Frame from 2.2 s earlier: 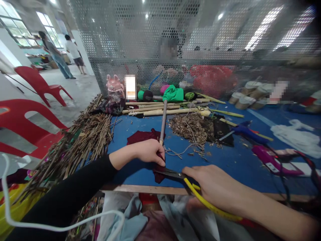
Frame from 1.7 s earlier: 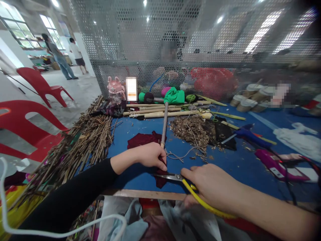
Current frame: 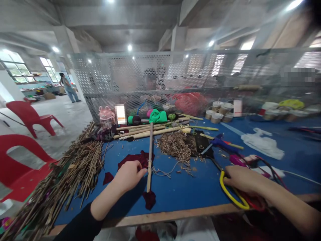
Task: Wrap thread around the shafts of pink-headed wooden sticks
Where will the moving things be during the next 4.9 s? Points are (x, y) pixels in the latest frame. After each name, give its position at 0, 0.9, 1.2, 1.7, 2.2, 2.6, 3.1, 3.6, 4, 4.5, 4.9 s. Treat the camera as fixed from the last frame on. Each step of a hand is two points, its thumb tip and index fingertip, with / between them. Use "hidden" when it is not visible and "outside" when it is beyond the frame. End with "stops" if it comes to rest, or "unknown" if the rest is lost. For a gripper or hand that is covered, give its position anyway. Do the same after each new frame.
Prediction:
pink-headed wooden stick: (150, 154) (150, 154) (150, 154) (150, 152) (152, 152) (152, 150) (153, 151) (159, 151) (149, 145) (145, 147) (146, 150)
yellow and red handled scissors: (231, 184) (233, 190) (226, 177) stops
grey thread: (165, 173) (165, 173) (165, 173) (153, 169) (156, 163) (159, 165) (164, 171) (168, 166) (172, 166) (166, 159) (157, 161)
left hand: (145, 170)/(141, 173) (123, 178)/(122, 176) (134, 178)/(135, 180) (146, 151)/(145, 160) (158, 169)/(152, 162) (157, 161)/(151, 159) (159, 163)/(156, 156) (157, 160)/(158, 164) (151, 153)/(152, 153) (144, 152)/(144, 155) (143, 153)/(147, 155)
right hand: (226, 175)/(230, 180) (237, 201)/(229, 189) (208, 173)/(202, 164) (153, 159)/(153, 163) (158, 154)/(158, 150) (155, 153)/(154, 152) (156, 148)/(152, 151) (163, 143)/(159, 144) (171, 143)/(167, 147) (161, 146)/(169, 149) (158, 159)/(162, 161)

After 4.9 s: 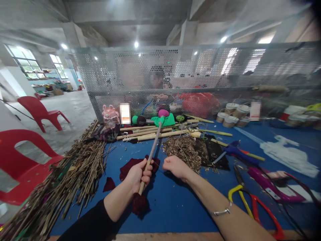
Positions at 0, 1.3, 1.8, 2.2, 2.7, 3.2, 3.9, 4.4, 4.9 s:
pink-headed wooden stick: (151, 156) (152, 153) (155, 156) (156, 157) (160, 160) (180, 173) (181, 164) (202, 149) (187, 150)
green cloth: (166, 120) (166, 120) (166, 120) (166, 120) (166, 120) (166, 125) (165, 129) (167, 126) (163, 122)
grey thread: (163, 169) hidden hidden hidden hidden (177, 181) (178, 180) (191, 176) (186, 176)
right hand: (165, 168)/(169, 170) (151, 162)/(155, 167) (155, 161)/(152, 161) (155, 161)/(156, 164) (156, 162)/(159, 165) (192, 196)/(190, 195) (185, 182)/(185, 182) (206, 176)/(206, 181) (191, 175)/(192, 179)

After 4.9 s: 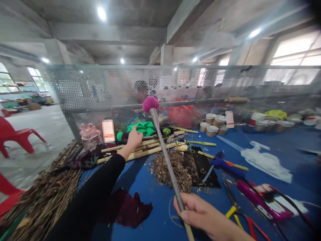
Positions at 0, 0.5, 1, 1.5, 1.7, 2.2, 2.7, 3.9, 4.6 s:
pink-headed wooden stick: (173, 179) (145, 181) (147, 180) (147, 181) (148, 182) (146, 183) (149, 178) (151, 179) (151, 171)
green cloth: (146, 142) (134, 138) stops
large maroon cloth piece: (125, 209) (130, 208) (136, 190) (139, 188) (129, 185) (119, 188) stops
grey thread: (175, 213) (171, 230) (172, 228) (172, 226) (172, 225) (173, 230) (170, 229) (160, 228) hidden
right hand: (180, 215)/(182, 217) (142, 190)/(145, 191) (143, 193)/(145, 195) unknown

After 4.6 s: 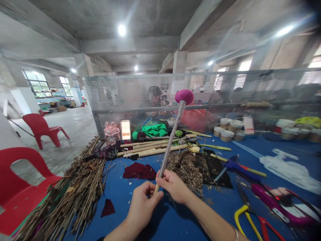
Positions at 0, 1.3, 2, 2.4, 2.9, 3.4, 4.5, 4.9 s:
pink-headed wooden stick: (166, 161) (161, 168) (161, 167) (160, 167) (164, 166) (161, 170) (160, 169) (161, 166)
left hand: (163, 191)/(159, 192) (166, 201)/(161, 198) (166, 201)/(163, 198) (166, 202)/(162, 198) (163, 200)/(162, 199) (164, 200)/(165, 197) (163, 198)/(158, 197) (165, 200)/(159, 198)
right hand: (156, 178)/(158, 180) (156, 185)/(158, 183) (158, 180)/(158, 180) (158, 183)/(157, 181) (160, 182)/(159, 181) (161, 185)/(157, 184) (158, 181)/(158, 180) (156, 183)/(158, 181)

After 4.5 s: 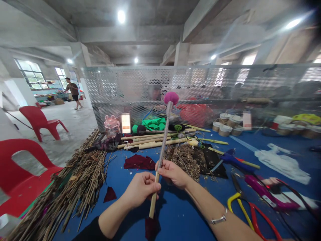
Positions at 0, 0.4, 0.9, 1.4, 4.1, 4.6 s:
pink-headed wooden stick: (161, 159) (162, 157) (159, 158) (161, 160) (136, 144) (138, 147)
grey thread: hidden hidden hidden hidden (177, 187) (180, 164)
left hand: (163, 186)/(158, 185) (165, 188)/(159, 185) (165, 190)/(160, 187) (163, 188)/(160, 188) (134, 156)/(135, 166) (136, 156)/(136, 167)
right hand: (158, 171)/(158, 170) (156, 173)/(158, 171) (157, 173)/(156, 172) (157, 174)/(157, 173) (184, 172)/(172, 168) (176, 138)/(177, 137)

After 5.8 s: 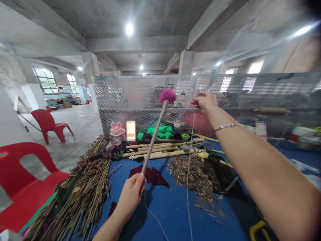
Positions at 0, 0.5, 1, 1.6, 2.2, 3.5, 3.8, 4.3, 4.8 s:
pink-headed wooden stick: (146, 161) (146, 159) (144, 161) (148, 162) hidden (162, 166) (166, 172) (165, 181) (164, 179)
grey thread: (188, 181) (186, 201) (177, 196) (174, 194) (180, 226) (179, 225) (180, 222) (181, 229) (182, 229)
right hand: (193, 99)/(197, 95) (188, 106)/(187, 100) (174, 153)/(176, 153) (184, 147)/(182, 146) (160, 175)/(159, 180) (160, 182)/(158, 181) (162, 183)/(164, 185) (162, 184)/(165, 190) (162, 188)/(162, 193)

